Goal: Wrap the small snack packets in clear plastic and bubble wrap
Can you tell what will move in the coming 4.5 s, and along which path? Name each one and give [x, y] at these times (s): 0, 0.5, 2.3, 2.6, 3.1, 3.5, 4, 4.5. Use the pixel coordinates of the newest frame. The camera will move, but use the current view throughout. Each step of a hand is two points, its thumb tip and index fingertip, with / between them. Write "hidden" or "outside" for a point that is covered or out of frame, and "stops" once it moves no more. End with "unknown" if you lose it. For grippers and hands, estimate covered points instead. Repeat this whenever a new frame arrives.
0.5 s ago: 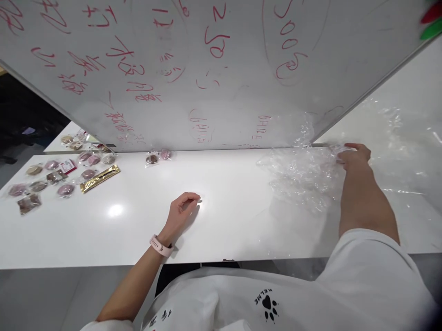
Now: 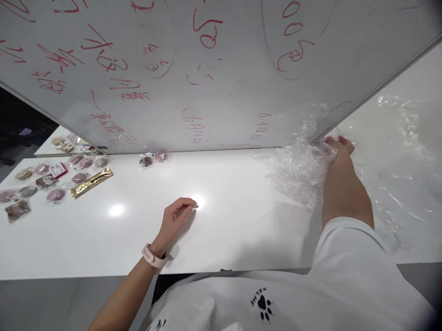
large clear plastic sheet: [297, 170] [296, 171] [165, 232] [206, 262] [211, 244] [204, 250] [190, 220] [189, 219]
left hand: [192, 206]/[195, 206] [192, 208]/[195, 207] [68, 275]/[73, 269] outside [164, 265]/[163, 272] [192, 245]/[185, 249] [66, 240]/[72, 243] [87, 217]/[85, 216]

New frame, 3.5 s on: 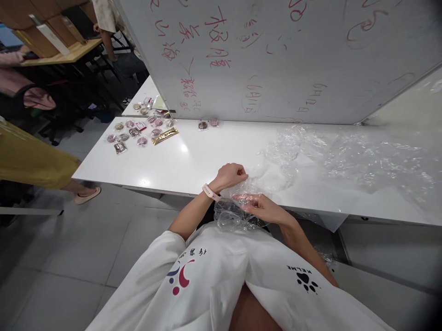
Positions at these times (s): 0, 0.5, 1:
large clear plastic sheet: [245, 195] [237, 168] [231, 170]
left hand: [250, 174]/[243, 178] [175, 152]/[175, 157] [173, 150]/[170, 150]
right hand: [242, 207]/[237, 208] [296, 168]/[291, 173] [288, 163]/[288, 158]

